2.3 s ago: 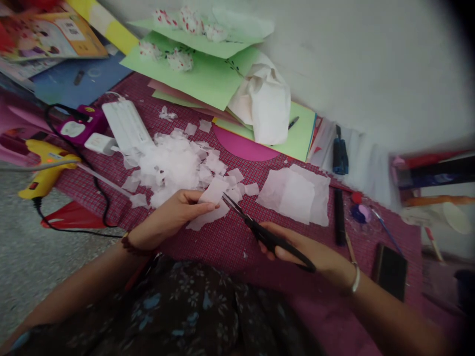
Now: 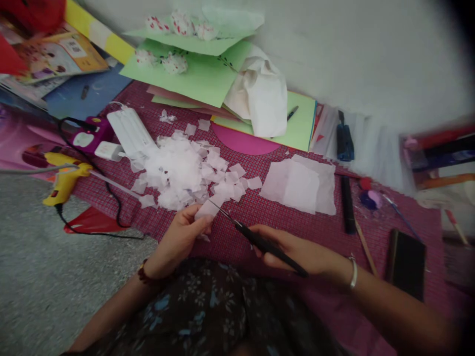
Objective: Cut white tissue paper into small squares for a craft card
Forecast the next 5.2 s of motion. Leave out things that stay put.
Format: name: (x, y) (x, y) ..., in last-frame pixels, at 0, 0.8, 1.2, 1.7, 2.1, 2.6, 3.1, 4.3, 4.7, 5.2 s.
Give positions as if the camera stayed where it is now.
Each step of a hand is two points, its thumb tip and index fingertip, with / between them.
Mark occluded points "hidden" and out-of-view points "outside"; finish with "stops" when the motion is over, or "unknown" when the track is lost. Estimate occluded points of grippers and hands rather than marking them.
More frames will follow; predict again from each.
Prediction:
black-handled scissors: (256, 239) (255, 239) (256, 230) (264, 233) (256, 239) (256, 235) (256, 226) (253, 229) (262, 242) (254, 235)
white tissue strip: (209, 210) (211, 214) (206, 218) (200, 205) (206, 211) (209, 210) (202, 205) (209, 206) (201, 199) (204, 208)
left hand: (215, 217)/(209, 227) (218, 220)/(216, 220) (198, 205)/(215, 219) (208, 206)/(207, 207) (216, 209)/(214, 215) (220, 203)/(217, 212) (206, 212)/(208, 220) (213, 209)/(211, 213) (209, 201)/(204, 206) (215, 205)/(208, 211)
right hand: (260, 262)/(243, 240) (261, 257)/(243, 241) (259, 245)/(247, 236) (269, 252)/(256, 241) (251, 258)/(241, 235) (249, 254)/(241, 234) (259, 242)/(247, 232) (255, 243)/(246, 234) (259, 268)/(245, 234) (250, 257)/(241, 236)

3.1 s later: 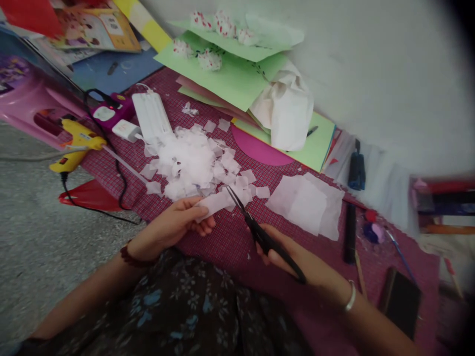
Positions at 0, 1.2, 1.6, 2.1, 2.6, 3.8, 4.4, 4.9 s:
black-handled scissors: (261, 236) (256, 239) (262, 254) (255, 245) (262, 242) (297, 275) (307, 285) (319, 288)
white tissue strip: (215, 204) (220, 207) (215, 199) (219, 209) (202, 188) hidden hidden hidden
left hand: (213, 211)/(212, 220) (221, 209)/(216, 213) (218, 201)/(212, 205) (224, 206)/(215, 211) (206, 183)/(203, 189) (242, 197)/(259, 192) (214, 141)/(212, 139) (290, 174)/(274, 169)
right hand: (264, 254)/(249, 240) (259, 254)/(247, 241) (256, 279)/(245, 242) (250, 267)/(241, 243) (274, 261)/(251, 251) (295, 293)/(295, 260) (304, 302)/(308, 271) (330, 315)/(333, 287)

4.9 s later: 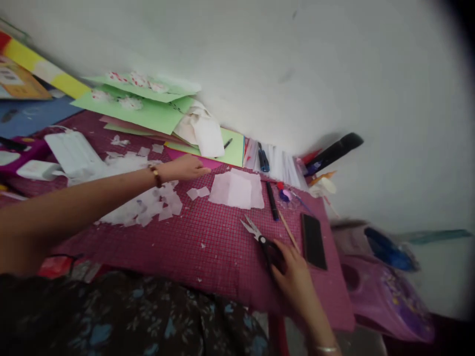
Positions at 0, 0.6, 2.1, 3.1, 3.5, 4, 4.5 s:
white tissue sheet: (229, 190) (227, 190) (192, 250) (207, 242) (204, 248) stops
left hand: (215, 171)/(203, 170) (227, 192)/(233, 190) (175, 286)/(182, 277) (177, 256)/(191, 255) (178, 260)/(178, 262) (177, 261)/(172, 266) (177, 262)/(172, 268)
right hand: (276, 261)/(271, 240) (277, 262)/(279, 243) (220, 279)/(217, 283) (234, 268)/(229, 267) (229, 263)/(227, 249) (225, 258)/(222, 243) (224, 266)/(224, 248)

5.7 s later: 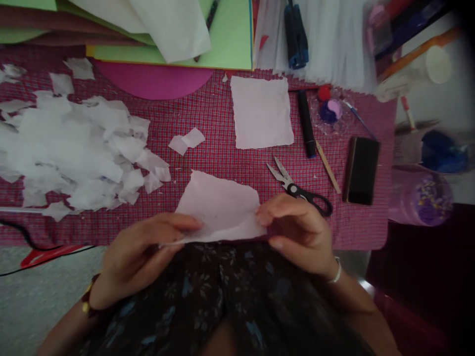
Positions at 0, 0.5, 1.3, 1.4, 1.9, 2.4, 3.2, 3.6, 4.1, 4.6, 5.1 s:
white tissue sheet: (219, 210) (211, 202) (223, 210) (222, 209) (221, 207) (223, 204) (226, 200) (212, 199) (207, 210) (185, 187) (195, 193)
left hand: (179, 237)/(187, 241) (182, 228)/(182, 229) (201, 229)/(203, 229) (201, 221)/(197, 233) (195, 207)/(188, 215) (194, 200)/(190, 204) (193, 206)/(192, 205) (186, 205)/(191, 189) (212, 203)/(213, 195) (193, 165)/(195, 171) (196, 173)/(190, 190)
right hand: (270, 239)/(270, 210) (233, 254)/(220, 218) (252, 218)/(249, 218) (251, 211)/(249, 212) (252, 198)/(252, 201) (252, 190)/(251, 191) (260, 198)/(260, 202) (241, 188)/(245, 185) (214, 179)/(226, 179) (262, 179)/(237, 147) (230, 175)/(239, 177)

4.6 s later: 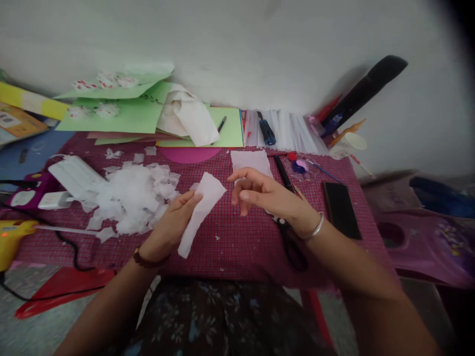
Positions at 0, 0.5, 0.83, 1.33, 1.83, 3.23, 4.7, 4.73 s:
black-handled scissors: (286, 233) (286, 233) (286, 233) (286, 233) (287, 229) (247, 235) (229, 227) (228, 228)
white tissue sheet: (201, 209) (207, 211) (201, 190) (191, 186) (188, 178) (173, 193) stops
left hand: (207, 195)/(208, 200) (208, 201)/(203, 213) (191, 184)/(188, 203) (184, 180)/(182, 184) (181, 181)/(173, 179) (160, 192)/(162, 185) (164, 194)/(160, 193) (164, 194)/(160, 193)
right hand: (239, 194)/(230, 184) (226, 196)/(232, 200) (215, 188)/(213, 182) (210, 206)/(217, 209) (300, 251)/(292, 240) (261, 247)/(237, 237) (250, 224)/(216, 232) (250, 224)/(215, 232)

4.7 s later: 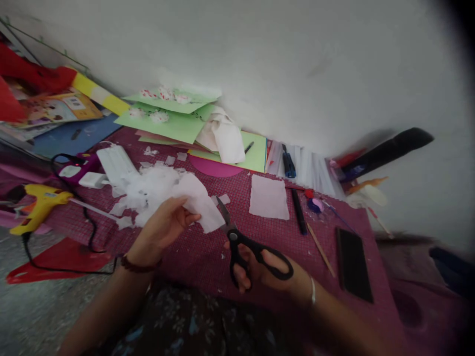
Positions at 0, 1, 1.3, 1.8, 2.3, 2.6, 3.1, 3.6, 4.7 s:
black-handled scissors: (244, 249) (248, 252) (247, 248) (246, 245) (250, 244) (268, 260) (271, 250) (269, 254) (269, 254)
white tissue sheet: (200, 202) (212, 209) (214, 212) (218, 216) (223, 218) (209, 219) (222, 228) (227, 236) (226, 206)
left hand: (193, 200)/(190, 198) (208, 204)/(213, 210) (215, 211)/(219, 219) (225, 221)/(224, 228) (226, 229)/(227, 232) (214, 224)/(212, 214) (222, 243)/(224, 235) (221, 252)/(222, 250) (216, 217)/(207, 214)
right hand: (267, 251)/(228, 249) (266, 250)/(230, 253) (264, 248)/(233, 250) (265, 247)/(237, 248) (262, 252)/(238, 249) (268, 276)/(259, 246) (270, 246)/(266, 237) (227, 248)/(225, 238) (242, 206)/(243, 208)

